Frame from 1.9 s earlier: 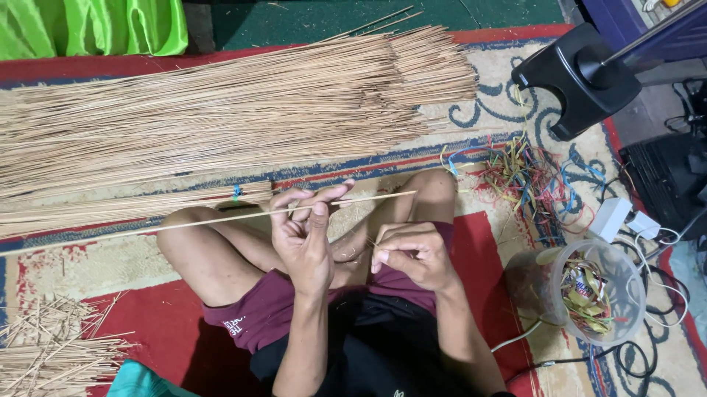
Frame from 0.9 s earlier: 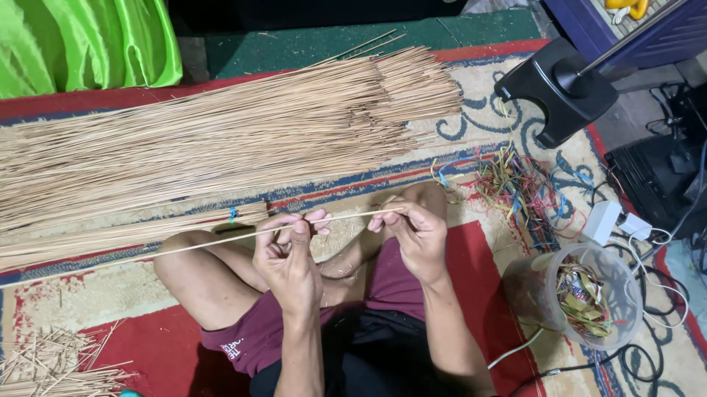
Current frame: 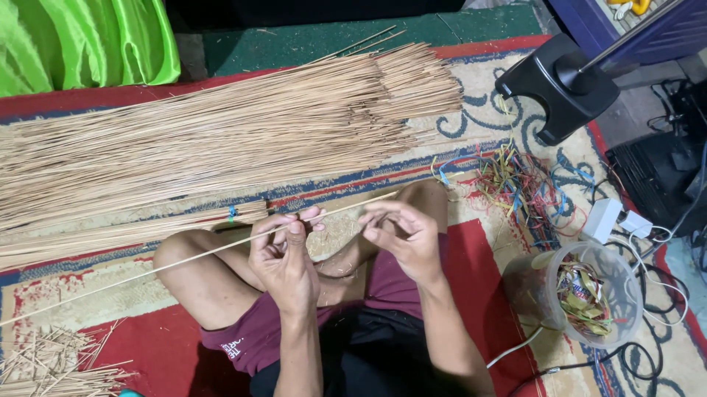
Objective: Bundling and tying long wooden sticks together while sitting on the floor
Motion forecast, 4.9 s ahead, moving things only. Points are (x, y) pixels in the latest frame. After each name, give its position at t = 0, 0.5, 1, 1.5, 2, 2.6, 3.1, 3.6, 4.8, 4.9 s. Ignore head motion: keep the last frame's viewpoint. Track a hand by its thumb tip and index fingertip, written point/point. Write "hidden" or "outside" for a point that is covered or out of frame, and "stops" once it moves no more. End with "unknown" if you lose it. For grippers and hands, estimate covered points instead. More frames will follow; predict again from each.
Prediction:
long thin wooden stick: (201, 255) (200, 249) (199, 243) (197, 251) (200, 239) (195, 241) (181, 240) (197, 244) stops
left hand: (295, 219)/(293, 220) (287, 221)/(285, 220) (295, 219)/(292, 217) (303, 216)/(301, 216) (300, 211)/(299, 210) (315, 216)/(314, 215) (293, 213)/(292, 210) (301, 211)/(298, 210) stops
right hand: (358, 231)/(362, 210) (377, 213)/(371, 212) (383, 209)/(384, 210) (389, 195)/(383, 204) (454, 170)/(431, 199) (422, 181)/(389, 210) (382, 205)/(374, 209) (392, 195)/(380, 205) (379, 204)/(373, 209) (361, 218)/(358, 226)

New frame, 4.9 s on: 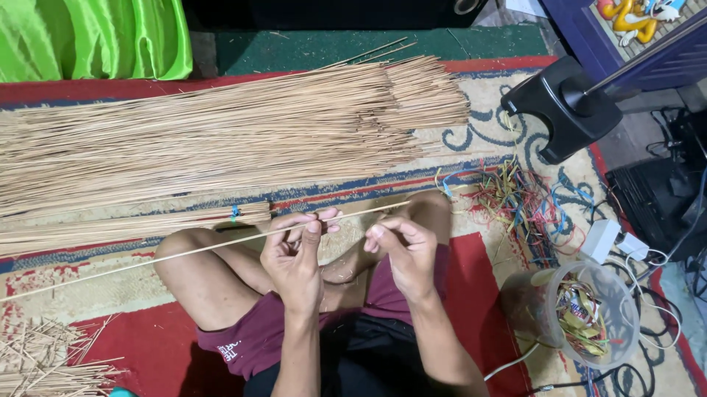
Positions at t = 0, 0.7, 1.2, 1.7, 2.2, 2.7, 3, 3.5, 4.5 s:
long thin wooden stick: (204, 249) (196, 230) (194, 224) (198, 225) (191, 224) (179, 244) (179, 242) (219, 148) (205, 216)
left hand: (315, 218)/(313, 220) (326, 216)/(325, 213) (304, 209)/(303, 208) (303, 210)/(303, 209) (314, 212)/(311, 205) (331, 222)/(325, 214) (339, 221)/(334, 214) (302, 215)/(307, 209) (337, 207)/(336, 208)
right hand: (371, 228)/(367, 237) (402, 212)/(385, 207) (395, 208)/(375, 210) (386, 211)/(375, 212) (396, 201)/(385, 202) (389, 206)/(389, 200) (357, 220)/(353, 210) (417, 181)/(414, 178) (414, 195)/(410, 198)

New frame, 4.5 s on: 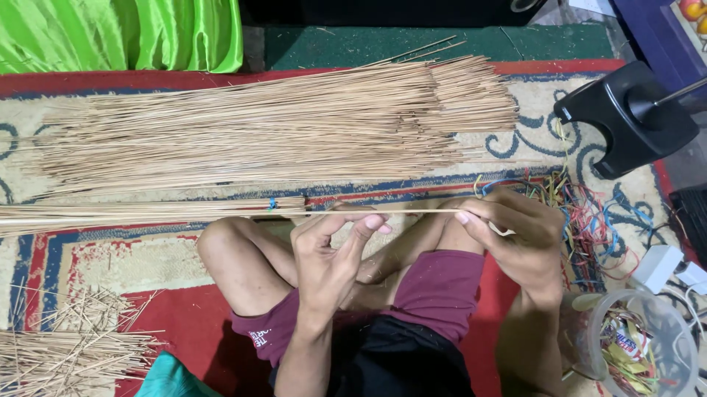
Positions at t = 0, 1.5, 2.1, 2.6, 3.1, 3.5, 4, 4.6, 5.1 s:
long thin wooden stick: (254, 214) (251, 213) (253, 213) (268, 211) (301, 224) (287, 253) (271, 260) stops
left hand: (381, 215)/(380, 216) (358, 217)/(360, 222) (364, 215)/(368, 196) (292, 199)/(321, 198) unknown
right hand: (461, 208)/(457, 211) (452, 212)/(450, 208) (445, 217)/(439, 206) (437, 201)/(436, 212) (462, 210)/(487, 224) (412, 234)/(428, 239) (393, 190)/(391, 183) (361, 145)/(361, 142) (401, 146)/(400, 144)

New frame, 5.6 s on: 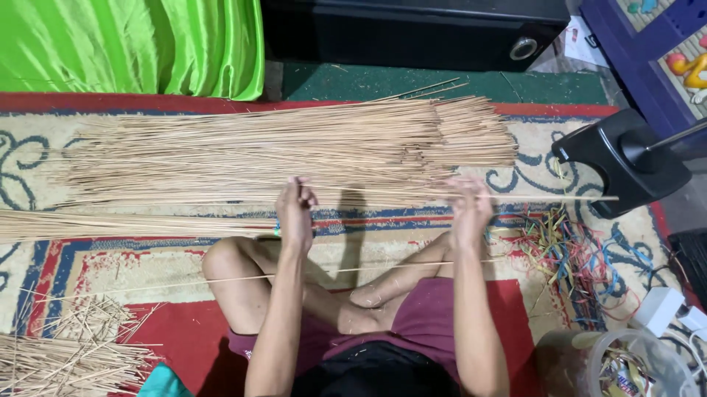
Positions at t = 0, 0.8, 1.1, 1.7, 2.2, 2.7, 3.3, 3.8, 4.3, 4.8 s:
long thin wooden stick: (409, 193) (497, 225) (510, 214) (530, 230) (548, 186) (531, 191) (493, 222) (504, 202) (525, 204) (526, 236)
left hand: (294, 177)/(313, 181) (333, 199)/(353, 207) (327, 207)/(336, 206) (350, 208)/(356, 219) (405, 179)/(406, 177) (364, 166)/(368, 170) (309, 173)/(335, 191) (342, 195)/(349, 205) (358, 213)/(367, 208) (364, 232)/(370, 213)
right hand: (461, 184)/(468, 174) (428, 212)/(419, 211) (429, 208)/(423, 212) (426, 216)/(420, 220) (488, 176)/(477, 180) (470, 178)/(455, 180) (424, 203)/(412, 205) (428, 198)/(420, 201) (444, 200)/(437, 207) (458, 223)/(457, 229)

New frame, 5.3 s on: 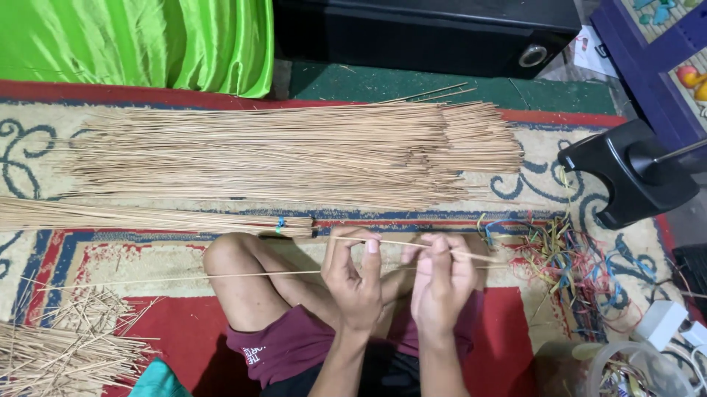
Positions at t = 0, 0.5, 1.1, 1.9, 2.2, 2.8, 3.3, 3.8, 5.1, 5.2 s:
long thin wooden stick: (514, 265) (508, 262) (494, 260) (497, 251) (435, 255) (420, 261) (410, 253) (401, 255) stops
left hand: (367, 240)/(375, 241) (386, 252)/(404, 254) (389, 244)/(396, 248) (380, 237)/(390, 244) (376, 244)/(388, 250) (404, 266)/(414, 265) (378, 250)/(382, 253) (368, 247)/(385, 253) (375, 240)/(381, 244) (379, 241)/(383, 246)
right hand: (442, 245)/(435, 244) (440, 254)/(441, 242) (433, 247)/(433, 234) (457, 239)/(446, 235) (431, 253)/(428, 248) (429, 253)/(418, 261) (446, 248)/(426, 250) (448, 252)/(429, 254) (436, 244)/(436, 235) (442, 245)/(437, 236)

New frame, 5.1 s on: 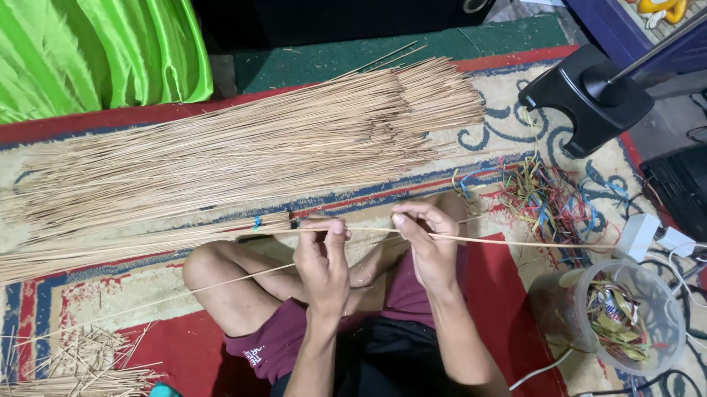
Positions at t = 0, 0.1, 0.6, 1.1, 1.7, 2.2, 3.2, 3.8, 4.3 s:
long thin wooden stick: (365, 229) (365, 230) (360, 221) (353, 228) (344, 236) (332, 231) (310, 241) (320, 231) (315, 239)
left hand: (336, 223)/(343, 226) (340, 223)/(346, 226) (317, 224)/(324, 229) (328, 226)/(335, 229) (336, 229)/(344, 232) (331, 224)/(343, 229) (340, 229)/(359, 231) (334, 222)/(348, 229) (328, 232)/(342, 233)
right hand: (398, 214)/(397, 204) (404, 213)/(398, 206) (412, 204)/(399, 203) (391, 217)/(381, 216) (385, 222)/(376, 221) (380, 223)/(373, 225) (411, 210)/(394, 203) (393, 217)/(381, 219) (406, 217)/(398, 223)

